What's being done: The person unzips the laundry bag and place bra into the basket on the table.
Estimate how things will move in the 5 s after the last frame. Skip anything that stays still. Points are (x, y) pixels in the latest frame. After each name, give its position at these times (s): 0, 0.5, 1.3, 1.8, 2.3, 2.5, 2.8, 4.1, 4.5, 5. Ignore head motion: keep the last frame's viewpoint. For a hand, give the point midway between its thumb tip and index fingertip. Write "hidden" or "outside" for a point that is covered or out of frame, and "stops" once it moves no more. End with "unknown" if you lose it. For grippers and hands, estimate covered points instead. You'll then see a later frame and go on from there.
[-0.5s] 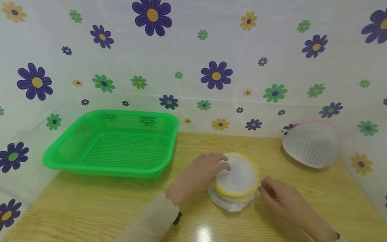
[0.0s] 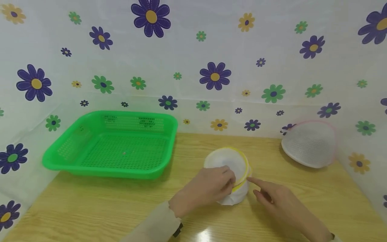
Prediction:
white mesh laundry bag with yellow trim: (231, 175) (234, 172) (241, 175) (238, 173) (234, 174) stops
left hand: (223, 180) (215, 168) (205, 197) (224, 176) (219, 184) (218, 185) (219, 186) (210, 186) (169, 178) (138, 171)
right hand: (242, 182) (238, 189) (258, 181) (241, 169) (239, 169) (237, 170) (235, 169) (254, 165) stops

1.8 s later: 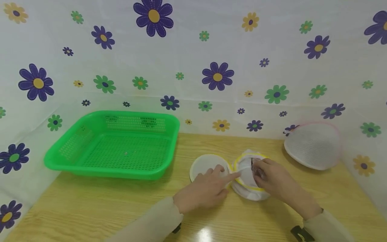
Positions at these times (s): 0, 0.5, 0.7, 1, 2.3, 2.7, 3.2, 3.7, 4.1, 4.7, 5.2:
beige-pink satin bra: (255, 167) (250, 174) (249, 173) (250, 171) (257, 168) (256, 170) (255, 171) (256, 168) (256, 165) (258, 160) (259, 157)
left hand: (226, 177) (221, 186) (220, 186) (221, 187) (212, 187) (171, 179) (140, 171) stops
right hand: (243, 170) (241, 170) (239, 172) (237, 170) (256, 166) (255, 168) (255, 168) (257, 166) (257, 164) (259, 158) (258, 152)

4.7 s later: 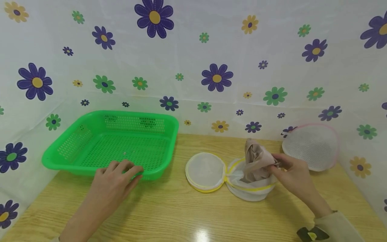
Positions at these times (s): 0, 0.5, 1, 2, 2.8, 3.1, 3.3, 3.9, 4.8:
beige-pink satin bra: (258, 160) (257, 155) (256, 146) (247, 116) (219, 110) (210, 107) (203, 105) (176, 107) (137, 151)
right hand: (258, 159) (257, 153) (258, 145) (245, 121) (219, 115) (211, 112) (204, 109) (180, 110) (159, 141)

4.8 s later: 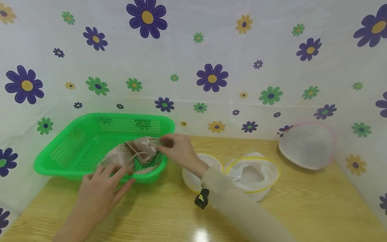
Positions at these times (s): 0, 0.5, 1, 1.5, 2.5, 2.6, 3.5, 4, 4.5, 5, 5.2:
white mesh laundry bag with yellow trim: (239, 173) (239, 173) (239, 173) (251, 167) (234, 165) (233, 164) (223, 152) (222, 150) (222, 149) stops
right hand: (154, 143) (158, 144) (185, 151) (208, 172) (219, 176) (218, 175) (208, 163) (210, 161) (209, 161) (208, 156) (219, 144)

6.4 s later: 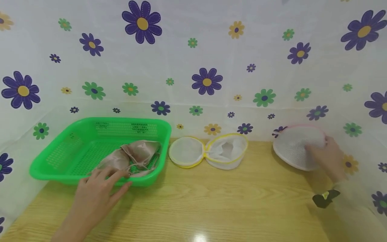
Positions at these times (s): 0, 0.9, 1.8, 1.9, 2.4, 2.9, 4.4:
white mesh laundry bag with pink trim: (300, 147) (292, 156) (283, 173) (281, 176) (268, 189) (248, 202) (215, 196)
left hand: (129, 178) (128, 177) (128, 178) (128, 178) (130, 176) (130, 176) (185, 198)
right hand: (303, 139) (294, 157) (285, 171) (282, 172) (267, 180) (248, 187) (216, 178)

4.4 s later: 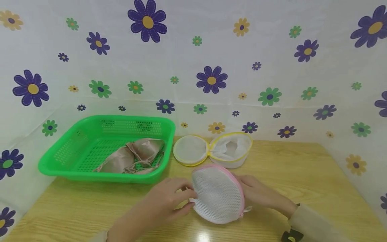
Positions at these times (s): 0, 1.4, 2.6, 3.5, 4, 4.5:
white mesh laundry bag with pink trim: (218, 195) (207, 191) (206, 186) stops
left hand: (189, 196) (208, 185) (204, 187) (204, 188) (206, 192) (206, 192)
right hand: (220, 177) (217, 198) (219, 202) (221, 203) (218, 200) (217, 202)

